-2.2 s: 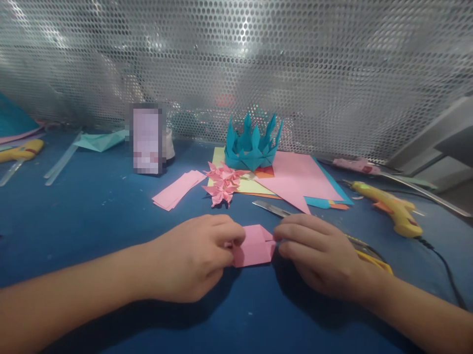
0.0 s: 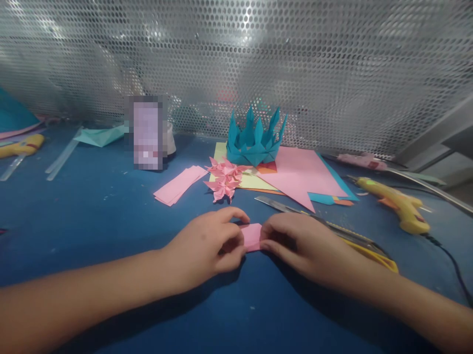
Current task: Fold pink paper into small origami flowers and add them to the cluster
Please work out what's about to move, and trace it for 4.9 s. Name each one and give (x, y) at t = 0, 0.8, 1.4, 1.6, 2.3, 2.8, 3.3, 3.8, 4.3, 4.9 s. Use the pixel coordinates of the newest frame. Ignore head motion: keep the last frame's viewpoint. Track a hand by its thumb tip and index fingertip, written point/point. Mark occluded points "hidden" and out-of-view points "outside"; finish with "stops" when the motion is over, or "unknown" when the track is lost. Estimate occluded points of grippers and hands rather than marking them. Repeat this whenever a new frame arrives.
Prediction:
left hand: (242, 248)/(235, 255) (243, 244)/(235, 251) (242, 241)/(234, 253) (243, 237)/(238, 251) (244, 240)/(236, 249) (246, 243)/(232, 248) (243, 240)/(239, 245) (232, 243)/(237, 247) (234, 250)/(232, 250) (227, 252)/(225, 261)
right hand: (265, 241)/(266, 246) (268, 239)/(267, 244) (265, 236)/(265, 242) (264, 236)/(265, 242) (267, 238)/(269, 246) (268, 239)/(267, 247) (271, 237)/(274, 244) (271, 237)/(275, 244) (272, 236)/(257, 246) (270, 241)/(255, 248)

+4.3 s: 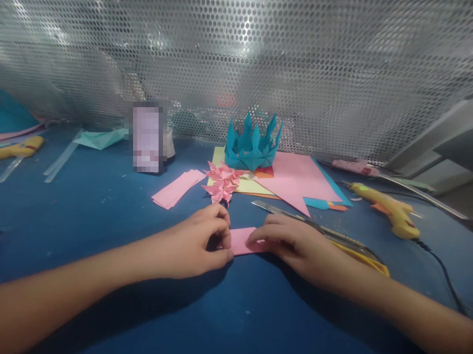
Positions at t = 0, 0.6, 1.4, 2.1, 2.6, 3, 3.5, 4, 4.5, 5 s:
left hand: (229, 251)/(226, 252) (221, 254)/(220, 262) unknown
right hand: (264, 239)/(251, 248) (263, 243)/(249, 250) (263, 245)/(245, 251) (269, 254)/(267, 264) (284, 246)/(276, 259) (254, 243)/(238, 226) (259, 235)/(246, 235) (262, 243)/(252, 241) (264, 254)/(254, 248) (262, 254)/(262, 264)

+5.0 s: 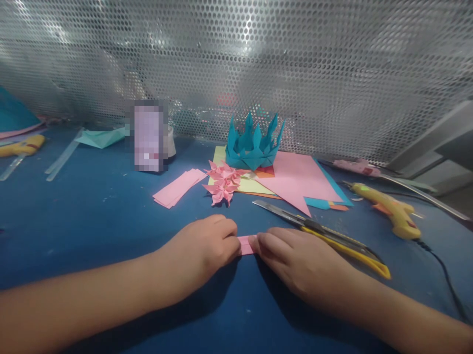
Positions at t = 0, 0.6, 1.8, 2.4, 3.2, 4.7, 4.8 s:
folded pink paper piece: (246, 245) (246, 244) (253, 245) (254, 236) (255, 229) (260, 241) (260, 242)
left hand: (234, 248)/(226, 254) (233, 244)/(221, 254) (250, 253)/(243, 256) (249, 246)/(256, 241) (259, 234)/(248, 235) (262, 235)/(255, 242) (261, 233)/(256, 243)
right hand: (265, 253)/(264, 262) (268, 255)/(263, 261) (267, 253)/(256, 237) (272, 233)/(257, 228) (270, 231)/(267, 216) (270, 239)/(261, 240) (269, 239)/(260, 241)

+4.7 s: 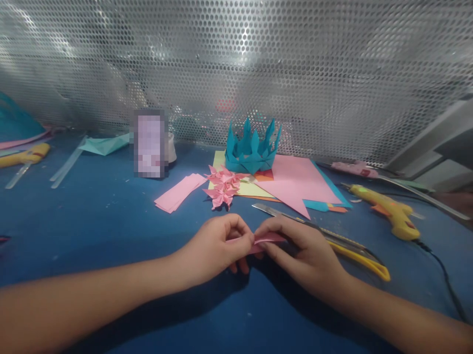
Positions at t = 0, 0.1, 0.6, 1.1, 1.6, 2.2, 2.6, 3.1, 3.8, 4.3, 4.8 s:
folded pink paper piece: (256, 243) (256, 244) (254, 246) (256, 244) (250, 231) (252, 229) (252, 232) (252, 235) (248, 231) (244, 223) (241, 221)
left hand: (258, 237)/(251, 244) (257, 236)/(252, 245) (257, 235)/(250, 246) (261, 241)/(251, 249) (253, 225)/(246, 232) (255, 227)/(246, 232) (255, 229)/(248, 229) (262, 248)/(263, 237) (256, 236)/(258, 232) (250, 221)/(256, 221) (249, 219)/(254, 219)
right hand: (265, 241)/(257, 242) (264, 240)/(256, 242) (260, 242)/(257, 245) (265, 239)/(261, 242) (260, 232)/(265, 232) (267, 234)/(257, 237) (265, 240)/(256, 243) (261, 242)/(260, 245) (259, 240)/(249, 239) (269, 228)/(258, 228) (267, 236)/(247, 225)

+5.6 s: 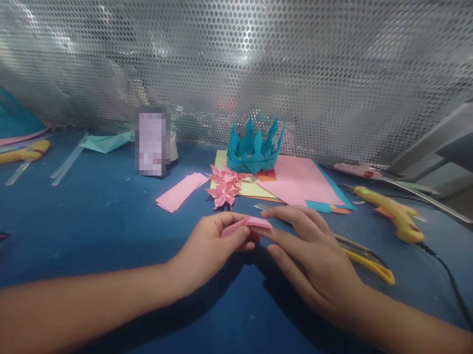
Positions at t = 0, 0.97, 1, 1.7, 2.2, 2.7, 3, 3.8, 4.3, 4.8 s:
folded pink paper piece: (248, 225) (251, 225) (251, 225) (251, 227) (254, 243) (254, 244) (259, 247) (265, 254) stops
left hand: (259, 225)/(261, 226) (260, 223)/(262, 224) (260, 223)/(262, 224) (259, 221)/(261, 226) (263, 244)/(256, 238) (267, 240)/(256, 234) (270, 239)/(261, 245) (280, 250)/(267, 258) (288, 249)/(269, 258) (276, 239)/(271, 254)
right hand: (274, 246)/(252, 228) (275, 243)/(266, 228) (275, 243)/(264, 228) (275, 251)/(259, 240) (266, 247)/(262, 239) (268, 249)/(264, 246) (274, 250)/(268, 251) (276, 249)/(283, 264) (271, 250)/(276, 262) (273, 242)/(278, 259)

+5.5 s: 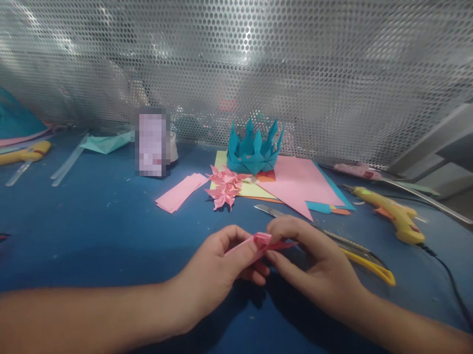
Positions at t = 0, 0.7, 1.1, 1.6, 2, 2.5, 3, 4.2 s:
left hand: (267, 236)/(261, 253) (264, 233)/(258, 249) (265, 237)/(257, 251) (269, 243)/(255, 253) (275, 246)/(258, 253) (277, 252)/(263, 251) (275, 240)/(264, 247) (268, 241)/(264, 255)
right hand: (272, 249)/(270, 248) (279, 249)/(264, 247) (276, 244)/(267, 247) (273, 241)/(268, 244) (276, 245)/(272, 249) (273, 243)/(271, 253) (276, 241)/(288, 230) (271, 251)/(271, 261)

